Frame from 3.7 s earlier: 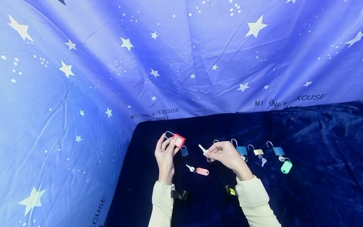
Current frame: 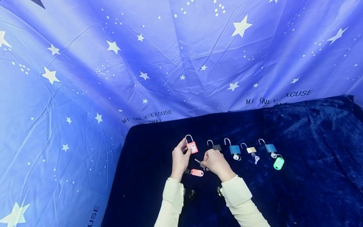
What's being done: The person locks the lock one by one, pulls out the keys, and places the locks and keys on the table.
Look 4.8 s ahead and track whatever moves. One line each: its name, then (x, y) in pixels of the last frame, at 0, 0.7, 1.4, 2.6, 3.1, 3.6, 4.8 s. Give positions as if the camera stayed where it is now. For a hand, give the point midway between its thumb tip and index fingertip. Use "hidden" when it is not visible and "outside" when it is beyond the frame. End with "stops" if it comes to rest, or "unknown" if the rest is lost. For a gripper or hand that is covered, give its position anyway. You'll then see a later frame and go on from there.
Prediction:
left hand: (193, 143) (195, 145) (197, 142) (213, 148) (215, 150) (215, 150) (217, 152)
right hand: (208, 164) (212, 162) (222, 146) stops

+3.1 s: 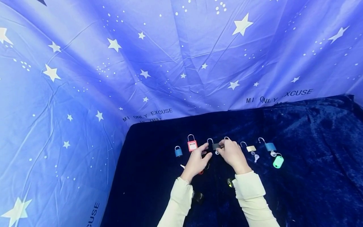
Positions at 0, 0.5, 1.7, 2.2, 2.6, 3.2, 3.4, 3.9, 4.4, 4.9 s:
dark grey padlock: (216, 146) (215, 147) (215, 147) (214, 145) (213, 143) (212, 140) (212, 140) (210, 142) (208, 143) (206, 145)
small silver key: (217, 152) (215, 153) (215, 153) (214, 151) (213, 149) (213, 147) (213, 147) (211, 149) (210, 150) (209, 151)
left hand: (215, 148) (215, 149) (218, 150) (216, 148) (215, 146) (212, 144) (211, 143) (202, 140) stops
right hand: (223, 147) (223, 147) (222, 148) (222, 145) (222, 142) (220, 141) (219, 140) (217, 141) (216, 143) (213, 144)

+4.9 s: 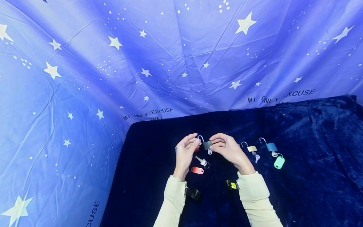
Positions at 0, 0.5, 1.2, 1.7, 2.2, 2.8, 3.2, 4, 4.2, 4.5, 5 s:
left hand: (203, 138) (204, 140) (202, 140) (201, 139) (202, 139) (204, 139) (205, 139) (206, 140) (203, 143) (199, 144) (201, 146)

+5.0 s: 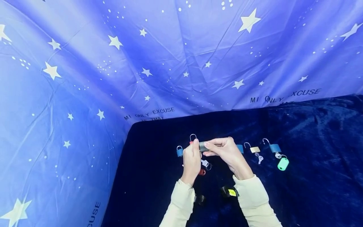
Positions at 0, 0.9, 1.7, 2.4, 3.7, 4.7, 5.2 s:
dark grey padlock: (203, 146) (204, 146) (208, 147) (207, 146) (210, 140) stops
left hand: (203, 147) (204, 145) (208, 146) (208, 145) (214, 145) (213, 141) (214, 142)
right hand: (209, 144) (218, 146) (219, 148) (220, 146) (226, 142) (222, 152) (223, 153)

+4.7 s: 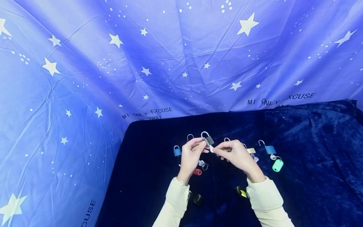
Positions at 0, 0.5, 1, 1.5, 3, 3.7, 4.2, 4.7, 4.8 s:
dark grey padlock: (209, 140) (210, 141) (211, 142) (212, 142) (211, 144) (213, 147) stops
small silver key: (212, 149) (213, 149) (214, 150) (215, 151) (215, 156) (216, 161) (217, 161) (218, 164) (218, 164)
left hand: (210, 141) (211, 142) (212, 143) (212, 143) (212, 143) (215, 147) (213, 148) (214, 145) (216, 144)
right hand: (219, 152) (220, 153) (220, 154) (222, 155) (223, 161) (224, 166) (226, 165) (227, 157) (228, 154)

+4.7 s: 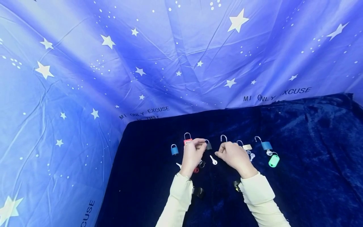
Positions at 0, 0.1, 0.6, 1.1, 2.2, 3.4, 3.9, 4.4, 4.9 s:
large blue padlock with key: (226, 141) (226, 141) (226, 141) (231, 146) (230, 146) (226, 144) (220, 143) (218, 144) (221, 144)
left hand: (210, 142) (212, 141) (219, 141) (229, 149) (233, 155) (227, 147) stops
right hand: (223, 154) (224, 152) (235, 142) (238, 144) (237, 148) (233, 145) (229, 144) (226, 143) (225, 137)

